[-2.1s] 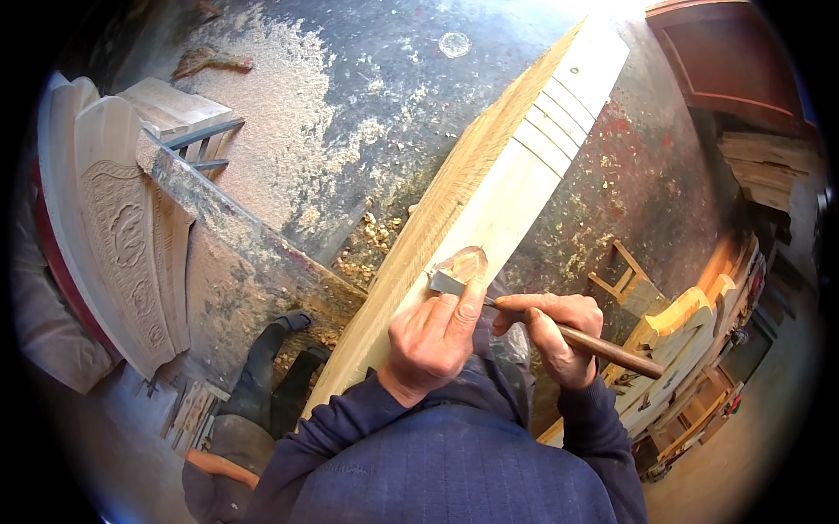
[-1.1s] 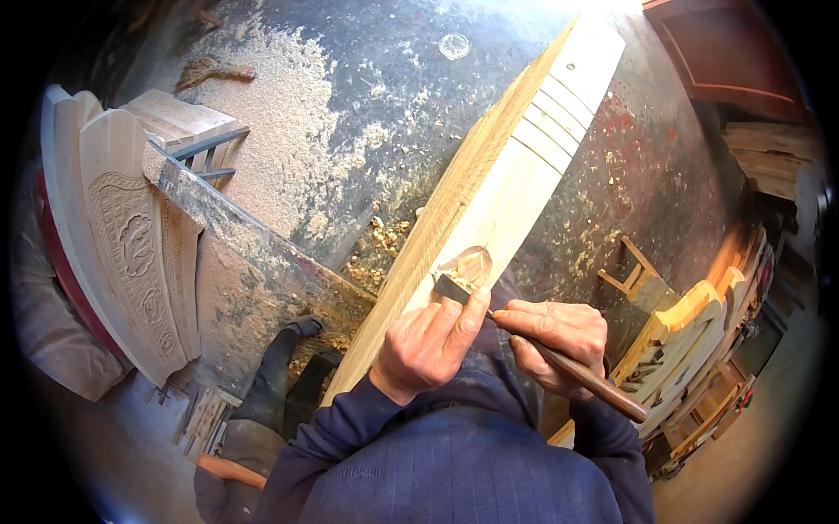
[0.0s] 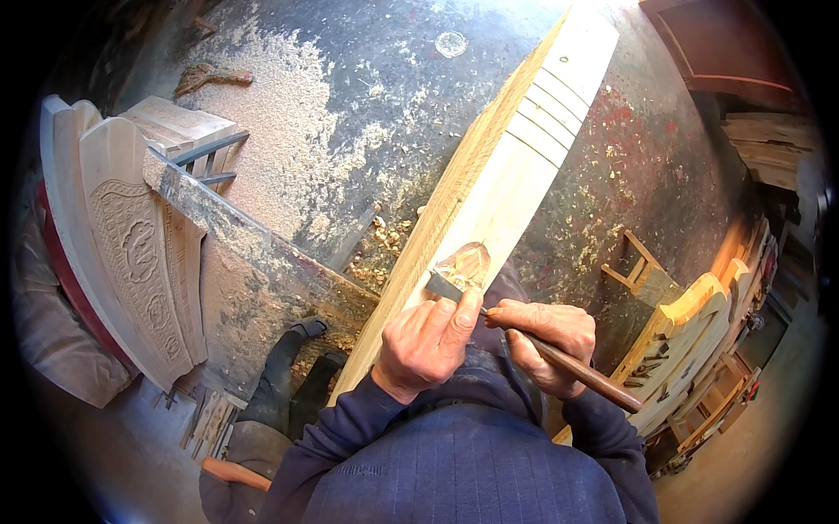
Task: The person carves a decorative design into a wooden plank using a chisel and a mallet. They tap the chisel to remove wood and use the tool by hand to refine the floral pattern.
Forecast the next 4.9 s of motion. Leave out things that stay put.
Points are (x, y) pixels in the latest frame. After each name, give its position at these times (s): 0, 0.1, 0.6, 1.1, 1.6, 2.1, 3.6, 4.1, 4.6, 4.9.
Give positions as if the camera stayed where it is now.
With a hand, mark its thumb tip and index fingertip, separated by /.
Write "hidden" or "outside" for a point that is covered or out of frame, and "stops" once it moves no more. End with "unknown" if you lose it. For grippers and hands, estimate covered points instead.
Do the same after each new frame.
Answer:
wood-handled chisel: (535, 343) (533, 343) (527, 352) (519, 358) (513, 364) (505, 372) (528, 385) (559, 386) (534, 372) (515, 386)
left hand: (455, 313)/(476, 284) (455, 313)/(476, 284) (456, 316)/(474, 286) (446, 316)/(471, 289) (452, 316)/(469, 289) (452, 317)/(466, 286) (466, 340)/(495, 319) (470, 342)/(495, 327) (462, 336)/(487, 314) (464, 340)/(495, 315)
right hand: (506, 332)/(496, 313) (506, 333)/(496, 314) (502, 336)/(493, 317) (499, 344)/(488, 323) (495, 346)/(486, 326) (480, 346)/(478, 326) (517, 381)/(509, 355) (512, 377)/(527, 362) (526, 372)/(513, 347) (504, 388)/(505, 361)

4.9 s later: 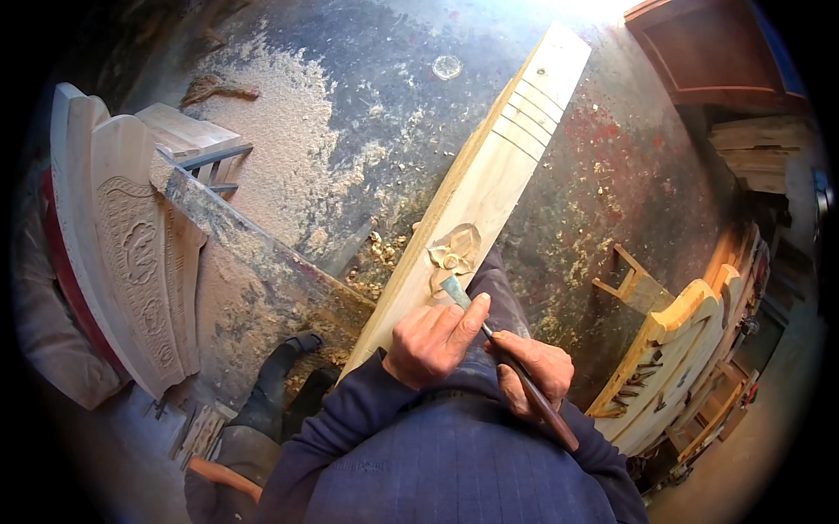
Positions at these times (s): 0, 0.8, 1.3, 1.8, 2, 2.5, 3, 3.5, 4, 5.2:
wood-handled chisel: (509, 363) (447, 392) (346, 386) (383, 369) (383, 368) (383, 365) (383, 360) (381, 360) (379, 361) (437, 361)
left hand: (458, 323)/(487, 293) (456, 390)/(438, 315) (415, 428)/(398, 327) (398, 424)/(372, 338) (411, 419)/(372, 327) (415, 410)/(378, 333) (410, 408)/(385, 338) (414, 406)/(386, 339) (410, 405)/(384, 338) (441, 413)/(417, 323)
right hand: (498, 368)/(498, 337) (449, 360)/(461, 346) (365, 386)/(339, 364) (351, 379)/(373, 365) (352, 376)/(377, 364) (350, 372)/(379, 361) (348, 368)/(368, 354) (349, 365)/(369, 353) (345, 365)/(374, 355) (401, 347)/(454, 345)

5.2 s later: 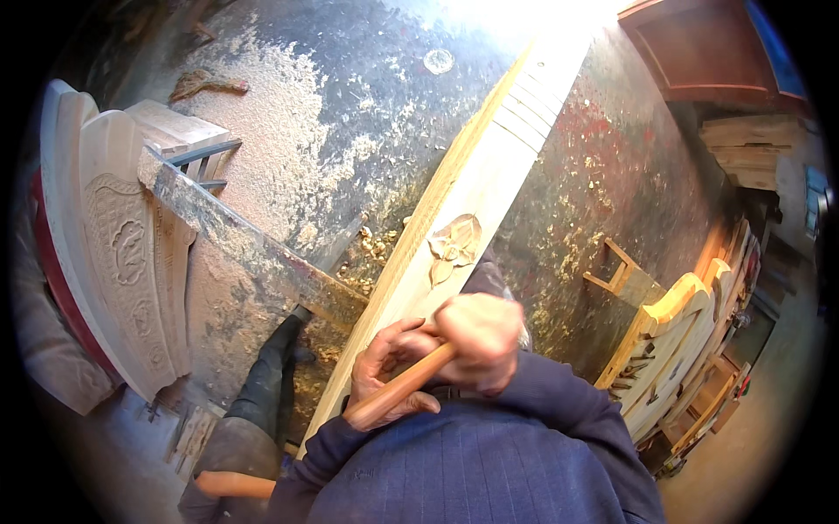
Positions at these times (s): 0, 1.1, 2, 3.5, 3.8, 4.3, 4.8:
wood-handled chisel: (439, 356) (579, 235) (555, 232) (556, 236) (558, 237) (557, 237) (557, 253)
left hand: (443, 409)/(416, 318) (472, 301)/(454, 280) (474, 308)/(458, 305) (470, 307)/(455, 302) stops
right hand: (402, 343)/(455, 339) (627, 185)/(559, 225) (571, 185)/(517, 247) (562, 192)/(513, 254) (561, 192)/(513, 255) (562, 192)/(512, 255) (565, 212)/(510, 265)

